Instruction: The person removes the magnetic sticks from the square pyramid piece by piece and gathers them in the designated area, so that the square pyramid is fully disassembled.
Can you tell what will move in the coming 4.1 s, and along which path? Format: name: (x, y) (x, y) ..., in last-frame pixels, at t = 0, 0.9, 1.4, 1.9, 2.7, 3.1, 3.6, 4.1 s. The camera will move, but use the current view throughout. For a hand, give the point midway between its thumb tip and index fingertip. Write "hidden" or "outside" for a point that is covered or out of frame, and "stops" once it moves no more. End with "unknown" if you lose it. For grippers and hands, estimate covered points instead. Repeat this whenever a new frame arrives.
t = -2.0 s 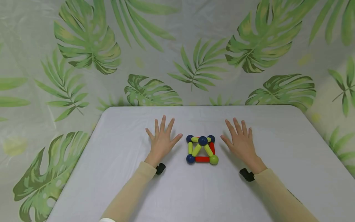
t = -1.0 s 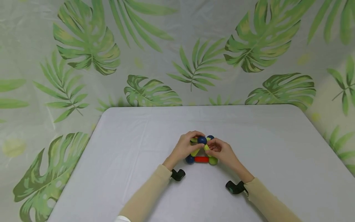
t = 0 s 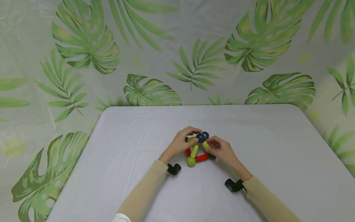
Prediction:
blue magnetic ball: (201, 138) (200, 137) (202, 137) (200, 140) (201, 141) (201, 142) (191, 130) (185, 123)
green magnetic ball: (191, 162) (186, 158) hidden hidden (189, 140) (189, 140) (186, 141) (186, 141)
blue magnetic ball: (187, 139) (189, 137) (197, 138) (206, 138) (209, 142) stops
blue magnetic ball: (212, 156) (208, 161) (199, 162) (186, 159) stops
blue magnetic ball: (205, 135) (211, 139) (216, 146) (208, 160) (208, 164) stops
yellow-green magnetic stick: (194, 152) (191, 150) hidden hidden (192, 140) stops
yellow-green magnetic stick: (206, 146) (205, 151) (199, 151) (189, 152) stops
yellow-green magnetic stick: (191, 139) (193, 137) hidden hidden (207, 142) (207, 143) stops
yellow-green magnetic stick: hidden (207, 139) (209, 143) (204, 149) (204, 155) stops
red magnetic stick: (188, 152) hidden hidden (196, 137) hidden hidden (198, 141) (198, 143)
red magnetic stick: (201, 158) (197, 159) (191, 155) hidden hidden hidden (186, 150) (186, 151)
red magnetic stick: hidden (210, 149) (207, 154) (197, 159) (197, 162) stops
left hand: (203, 135) (204, 136) (204, 135) (205, 140) (204, 142) (205, 142) (195, 129) (188, 122)
right hand: (207, 146) (212, 139) (211, 142) (206, 149) (208, 141) stops

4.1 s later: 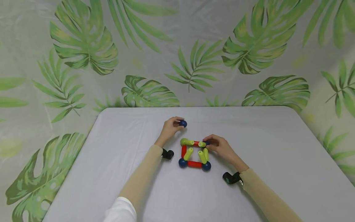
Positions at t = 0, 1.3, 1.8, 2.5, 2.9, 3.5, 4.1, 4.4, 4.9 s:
yellow-green magnetic stick: (189, 142) (190, 144) (190, 143) (167, 127) (158, 124) stops
yellow-green magnetic stick: (188, 154) (189, 156) (189, 156) (189, 156) (189, 156) (189, 156) (192, 158) (191, 156) (162, 134)
left hand: (186, 123) (187, 125) (194, 143) (172, 128) (162, 123) (178, 134) (195, 157) (195, 154) (166, 134)

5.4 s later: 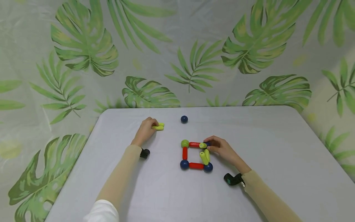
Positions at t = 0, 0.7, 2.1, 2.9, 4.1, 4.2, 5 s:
yellow-green magnetic stick: (203, 146) (203, 146) (162, 133) (158, 130) stops
yellow-green magnetic stick: (204, 158) (204, 158) (204, 158) (204, 158) (183, 145) (173, 140) (158, 133)
left hand: (160, 127) (177, 130) (162, 133) (158, 129) (183, 144) (174, 140) (157, 133)

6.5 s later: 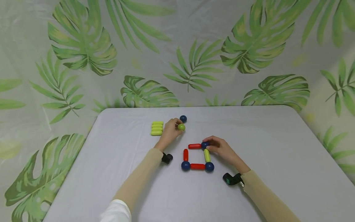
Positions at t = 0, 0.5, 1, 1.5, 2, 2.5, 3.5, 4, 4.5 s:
red magnetic stick: (195, 146) (195, 146) (195, 146) (191, 143) (165, 136) (157, 136) stops
red magnetic stick: (186, 155) (186, 155) (186, 155) (186, 155) (186, 155) (186, 155) (185, 154) (177, 146) (156, 141)
left hand: (185, 127) (183, 123) (194, 140) (195, 143) (168, 136) (159, 136) (189, 151) (177, 144) (157, 140)

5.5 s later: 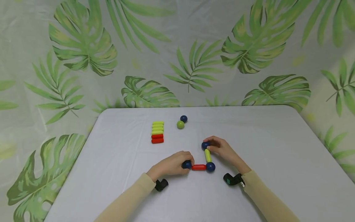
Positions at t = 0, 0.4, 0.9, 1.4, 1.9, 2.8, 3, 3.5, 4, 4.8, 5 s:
blue magnetic ball: (205, 146) (207, 147) (207, 146) (207, 147) (207, 146) (206, 146) (206, 146) (207, 146) (207, 146) (212, 150) (213, 151)
blue magnetic ball: (187, 165) (186, 139) (189, 128) (189, 128) (200, 137) stops
blue magnetic ball: (210, 166) (210, 166) (210, 166) (210, 166) (212, 168) (205, 168) (208, 168) (211, 168) (208, 168) (196, 164) (195, 163)
red magnetic stick: (199, 167) (199, 167) (199, 167) (199, 167) (200, 169) (193, 167) (196, 166) (198, 168) (167, 146) (158, 144) (159, 144)
left hand: (193, 167) (191, 139) (193, 127) (190, 128) (204, 168) (197, 167) (201, 168) (202, 168) (171, 146) (161, 144) (168, 144)
right hand: (207, 144) (209, 144) (209, 145) (209, 145) (209, 145) (208, 144) (208, 144) (208, 145) (208, 144) (213, 148) (213, 149)

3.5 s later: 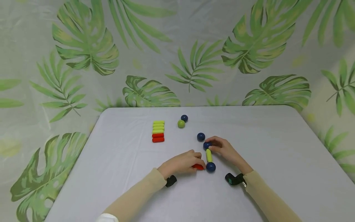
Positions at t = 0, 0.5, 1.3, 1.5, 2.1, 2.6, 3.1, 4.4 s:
blue magnetic ball: (207, 146) (207, 145) (212, 149) (213, 151) (212, 154) (212, 153) (212, 153) (212, 135)
blue magnetic ball: (211, 167) (208, 167) (196, 163) (195, 162) (190, 156) (186, 134) (188, 132) (191, 138)
yellow-green magnetic stick: (209, 155) (208, 156) (205, 157) (204, 157) (202, 157) (200, 155) (200, 154) (162, 149)
red magnetic stick: (198, 166) (168, 145) (159, 143) stops
left hand: (203, 167) (171, 145) (161, 143) (169, 143) (196, 156) (191, 133) (192, 134) (166, 149)
right hand: (208, 144) (208, 144) (213, 148) (213, 148) (212, 152) (212, 151) (211, 151) (213, 134)

